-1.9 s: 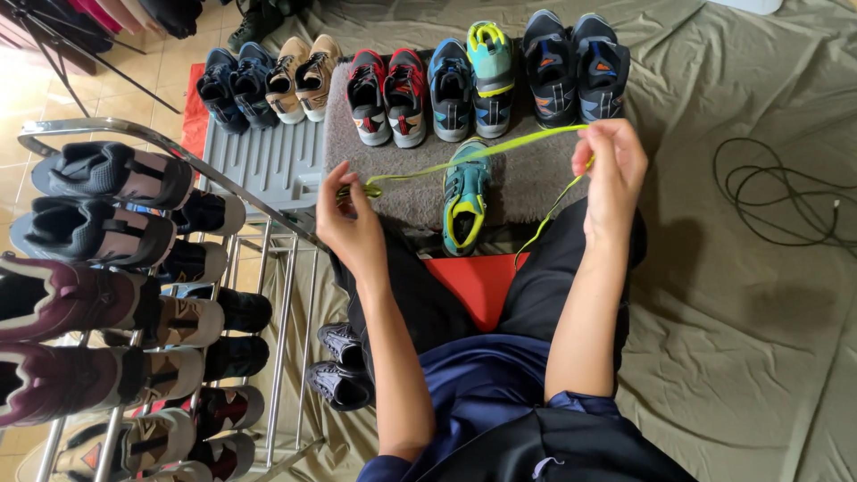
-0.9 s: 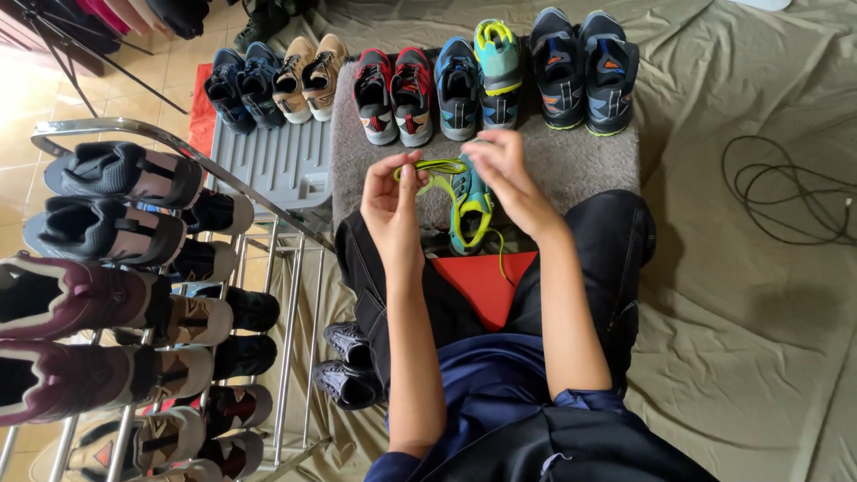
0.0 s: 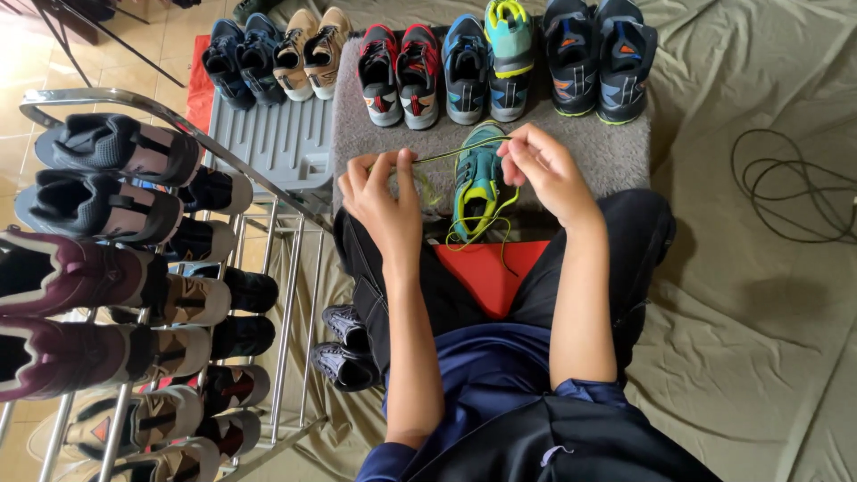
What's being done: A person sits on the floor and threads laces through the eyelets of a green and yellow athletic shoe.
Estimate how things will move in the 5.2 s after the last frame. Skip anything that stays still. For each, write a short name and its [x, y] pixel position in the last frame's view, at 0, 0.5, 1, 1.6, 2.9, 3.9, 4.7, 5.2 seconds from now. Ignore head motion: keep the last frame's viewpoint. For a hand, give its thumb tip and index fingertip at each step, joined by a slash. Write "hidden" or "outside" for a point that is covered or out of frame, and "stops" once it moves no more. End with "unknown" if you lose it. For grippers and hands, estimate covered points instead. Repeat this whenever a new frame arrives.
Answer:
green and yellow athletic shoe: [478, 182] [478, 182] [478, 182] [478, 182] [471, 171] [478, 179] [479, 151] [472, 157]
neon yellow shoelace: [471, 150] [482, 206] [492, 155] [486, 204] [406, 166] [398, 164] [441, 163] [420, 155]
left hand: [405, 148]/[413, 159] [466, 176]/[459, 143] [308, 162]/[322, 168] [474, 182]/[485, 180] [469, 172]/[473, 162] [435, 158]/[436, 157] [446, 120]/[444, 118] [433, 133]/[435, 123]
right hand: [508, 143]/[498, 155] [495, 156]/[493, 171] [547, 149]/[543, 164] [490, 155]/[484, 166] [478, 166]/[484, 169] [495, 145]/[512, 152] [494, 105]/[487, 77] [482, 115]/[475, 83]

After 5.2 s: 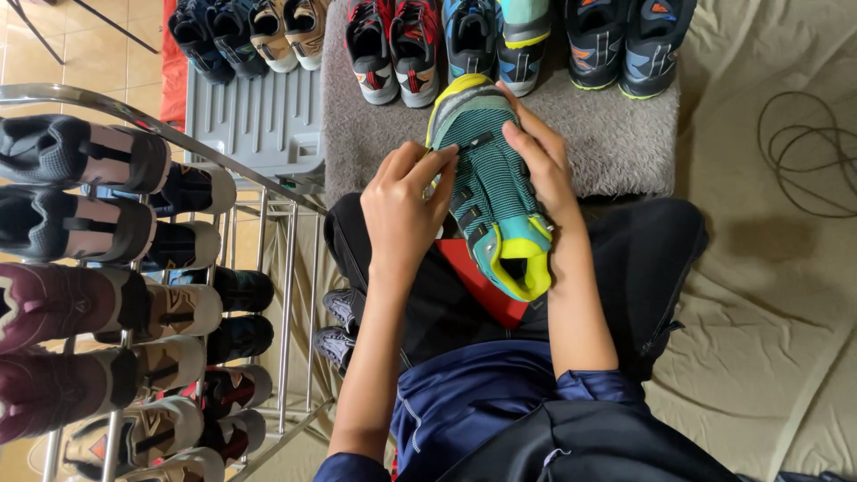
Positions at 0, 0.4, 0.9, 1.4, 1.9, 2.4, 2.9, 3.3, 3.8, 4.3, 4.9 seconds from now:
neon yellow shoelace: [431, 190] [424, 181] [426, 183] [434, 172] [433, 171] [432, 169] [432, 167] [403, 178] [438, 184] [455, 181] [554, 155]
left hand: [447, 161]/[449, 151] [445, 160]/[444, 144] [452, 159]/[451, 142] [462, 157]/[460, 141] [475, 146]/[477, 141] [464, 144]/[462, 150] [362, 137]/[375, 142] [325, 136]/[334, 143] [427, 141]/[424, 143] [467, 143]/[466, 143] [220, 102]/[207, 85]
right hand: [506, 132]/[496, 88] [498, 133]/[491, 89] [497, 133]/[489, 88] [491, 136]/[488, 89] [487, 133]/[490, 103] [474, 135]/[478, 108] [476, 132]/[482, 113] [503, 137]/[507, 137] [452, 167]/[448, 139] [468, 168]/[459, 162] [770, 81]/[748, 78]

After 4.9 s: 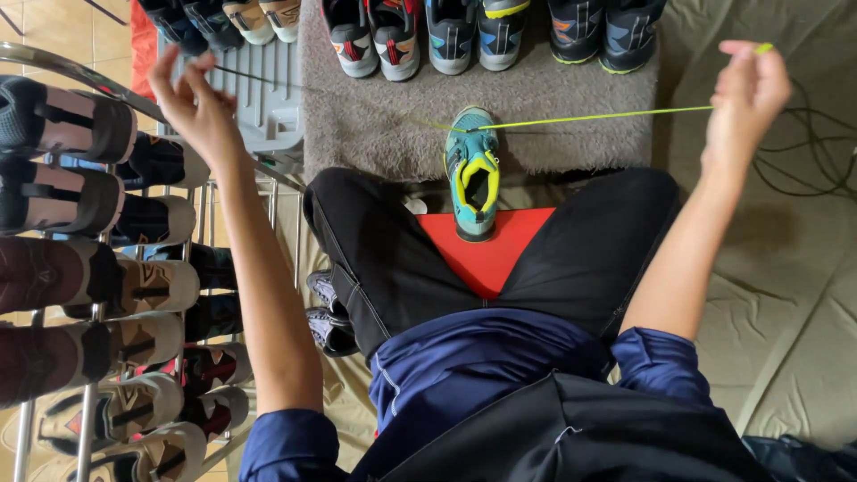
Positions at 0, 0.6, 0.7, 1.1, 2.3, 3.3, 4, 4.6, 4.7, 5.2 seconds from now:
neon yellow shoelace: [536, 122] [451, 153] [451, 158] [521, 119] [491, 197] [419, 157] [421, 150] [364, 142] [361, 154] [349, 142]
left hand: [189, 67]/[175, 47] [452, 105]/[447, 96] [444, 117]/[440, 104] [376, 151]/[380, 160] [414, 129]/[447, 105] [289, 155]/[313, 154] [268, 149]/[294, 149] [54, 30]/outside [60, 40]/[93, 20] outside
right hand: [745, 47]/[724, 45] [489, 94]/[471, 103] [488, 94]/[481, 108] [675, 43]/[654, 55] [492, 132]/[477, 138] [485, 141]/[484, 130] [504, 142]/[503, 143] [481, 124]/[474, 112] [471, 130]/[463, 119] [483, 82]/[483, 83]

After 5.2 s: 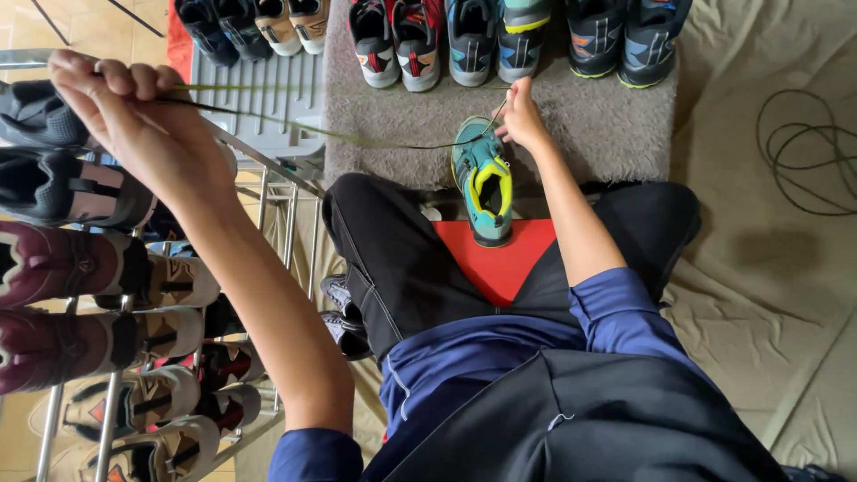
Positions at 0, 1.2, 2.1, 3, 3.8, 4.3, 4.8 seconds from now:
green and yellow athletic shoe: [483, 179] [488, 178] [482, 187] [434, 152] [366, 175] [351, 185] [433, 202]
neon yellow shoelace: [382, 141] [412, 182] [382, 189] [442, 123] [501, 114] [541, 117] [459, 146]
left hand: [71, 79]/[72, 60] [368, 170]/[368, 187] [476, 149]/[455, 137] [434, 120]/[388, 114] [356, 139]/[304, 143] [318, 163]/[283, 165] [402, 144]/[353, 127]
right hand: [510, 90]/[510, 91] [491, 122]/[499, 140] [473, 158]/[484, 131] [457, 131]/[458, 139] [665, 79]/[657, 102] [775, 109]/[782, 77] [472, 181]/[469, 141]

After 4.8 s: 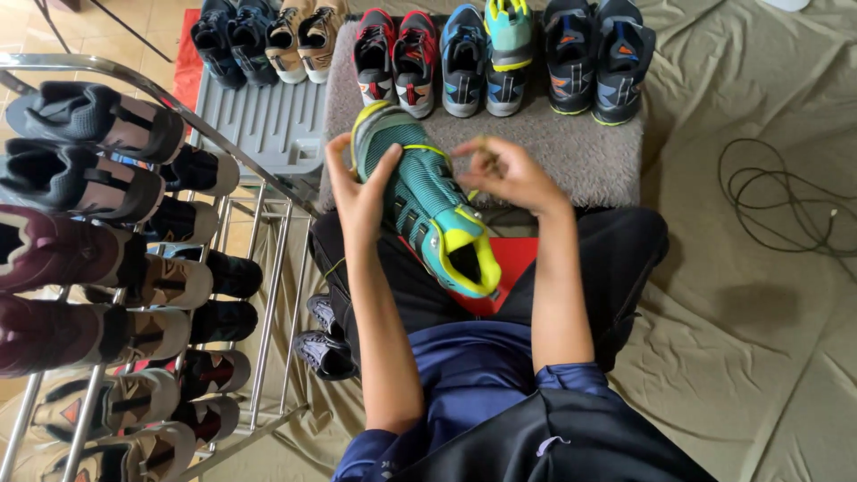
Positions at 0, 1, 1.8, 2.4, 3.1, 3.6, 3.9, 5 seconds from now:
green and yellow athletic shoe: [423, 198] [455, 239] [452, 209] [454, 205] [454, 199] [452, 198] [450, 197] [447, 181]
neon yellow shoelace: [449, 158] [465, 156] [499, 153] [506, 149] [506, 141] [503, 143] [501, 144] [461, 137]
left hand: [398, 145]/[357, 131] [457, 200]/[445, 167] [441, 156]/[417, 124] [456, 160]/[421, 126] [457, 156]/[420, 127] [456, 158]/[416, 127] [457, 160]/[417, 127] [440, 146]/[399, 132]
right hand: [459, 186]/[457, 153] [474, 141]/[476, 156] [547, 99]/[522, 130] [494, 133]/[499, 124] [476, 142]/[485, 136] [473, 146]/[481, 143] [478, 149]/[485, 143] [464, 159]/[468, 152]

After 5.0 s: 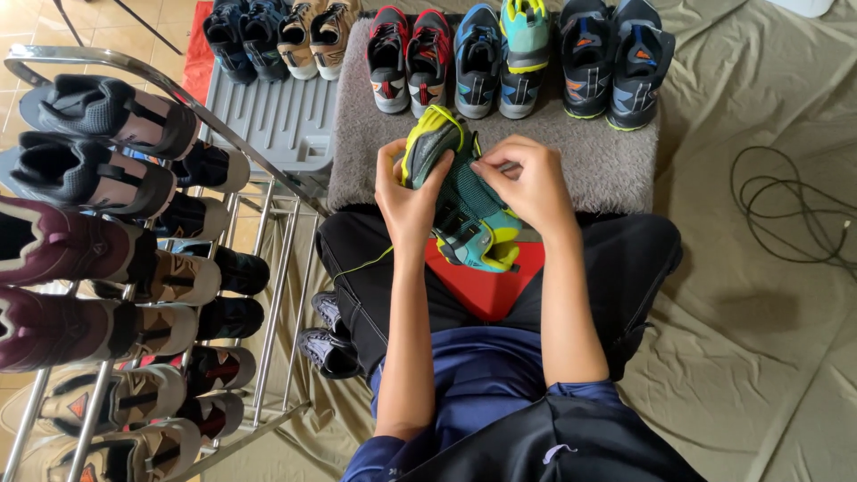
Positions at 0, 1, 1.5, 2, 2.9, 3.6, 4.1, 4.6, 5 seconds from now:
green and yellow athletic shoe: [459, 191] [436, 180] [447, 189] [464, 205] [455, 190] [437, 182] [455, 187] [453, 188] [447, 186]
neon yellow shoelace: [474, 147] [489, 159] [453, 130] [511, 136] [492, 99] [466, 144] [475, 136] [466, 143] [473, 155]
left hand: [454, 157]/[413, 142] [409, 143]/[376, 139] [435, 153]/[397, 140] [463, 168]/[426, 142] [436, 149]/[389, 142] [404, 144]/[364, 148] [438, 148]/[392, 148] stops
right hand: [477, 170]/[481, 163] [565, 119]/[555, 143] [511, 152]/[506, 155] [560, 111]/[542, 111] [467, 166]/[477, 156] [512, 170]/[511, 158] [483, 168]/[486, 166] [476, 171]/[481, 156] [496, 167]/[493, 165]

